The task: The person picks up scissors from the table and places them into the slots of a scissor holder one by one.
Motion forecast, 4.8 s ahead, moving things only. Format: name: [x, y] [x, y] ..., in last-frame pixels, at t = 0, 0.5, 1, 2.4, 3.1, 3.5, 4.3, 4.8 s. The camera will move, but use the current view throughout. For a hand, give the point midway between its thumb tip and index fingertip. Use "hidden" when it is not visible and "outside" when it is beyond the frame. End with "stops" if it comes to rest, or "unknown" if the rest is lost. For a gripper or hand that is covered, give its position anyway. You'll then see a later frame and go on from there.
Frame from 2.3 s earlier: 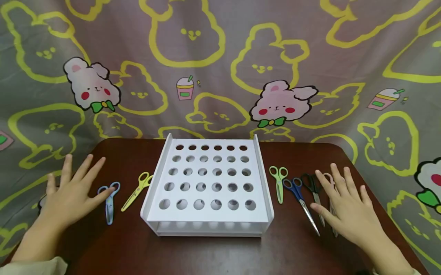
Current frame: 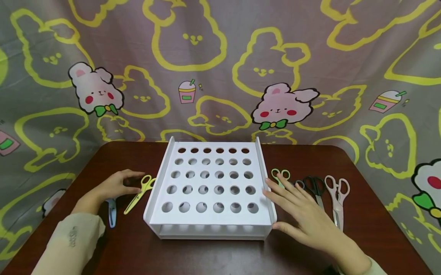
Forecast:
yellow scissors: [143, 191] [142, 191] [139, 192] [134, 194] [131, 187] [126, 183] [134, 171] [145, 165]
left hand: [143, 184] [146, 185] [143, 188] [138, 185] [132, 179] [126, 175] [131, 162] [140, 157]

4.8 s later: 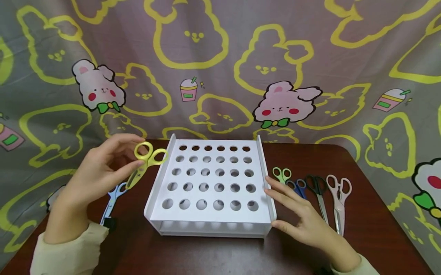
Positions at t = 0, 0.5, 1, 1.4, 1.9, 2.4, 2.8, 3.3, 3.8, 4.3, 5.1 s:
yellow scissors: [146, 163] [165, 161] [181, 163] [184, 167] [198, 169] [219, 176] [236, 180] [246, 181] [248, 189] [243, 193] [238, 197]
left hand: [142, 155] [158, 153] [173, 156] [175, 161] [190, 163] [213, 170] [231, 173] [240, 175] [247, 181] [238, 192] [232, 199]

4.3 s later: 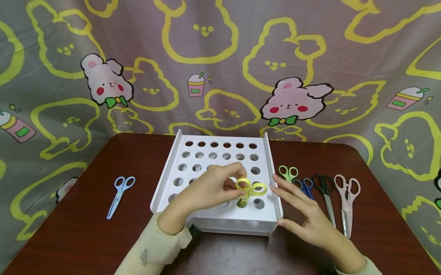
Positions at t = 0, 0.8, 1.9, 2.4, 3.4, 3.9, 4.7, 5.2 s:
yellow scissors: [249, 192] [244, 196] [242, 199] stops
left hand: [244, 190] [238, 197] [237, 198] [227, 189] [176, 169] [154, 159] [131, 167] [128, 175]

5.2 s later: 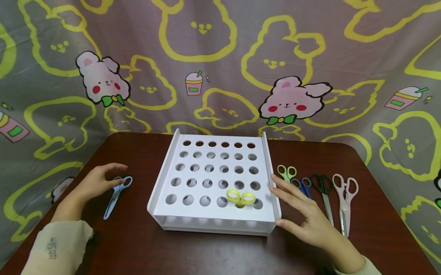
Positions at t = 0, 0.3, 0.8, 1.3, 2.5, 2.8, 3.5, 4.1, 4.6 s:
light blue scissors: [117, 192] [117, 192] [113, 194] [115, 194] [128, 192] [132, 189] [158, 186] hidden hidden
left hand: [125, 175] [123, 179] [124, 181] [125, 182] [127, 183] [129, 179] [134, 174] [130, 172] [125, 173]

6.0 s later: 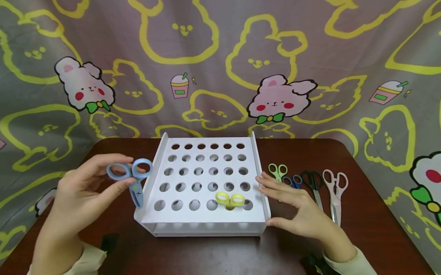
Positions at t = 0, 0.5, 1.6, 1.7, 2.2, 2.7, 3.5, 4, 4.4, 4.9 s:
light blue scissors: [133, 180] [153, 178] [174, 185] [176, 186] [186, 187] [193, 191] [193, 196] [193, 199] stops
left hand: [130, 173] [151, 172] [174, 183] [175, 183] [186, 184] [193, 190] [192, 198] [193, 201] [193, 201] [187, 193]

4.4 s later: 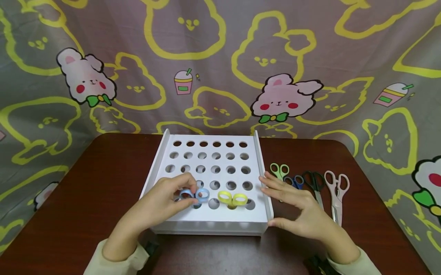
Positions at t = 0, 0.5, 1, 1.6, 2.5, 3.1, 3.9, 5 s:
left hand: [196, 200] [190, 191] [162, 172] [156, 172] [150, 192] stops

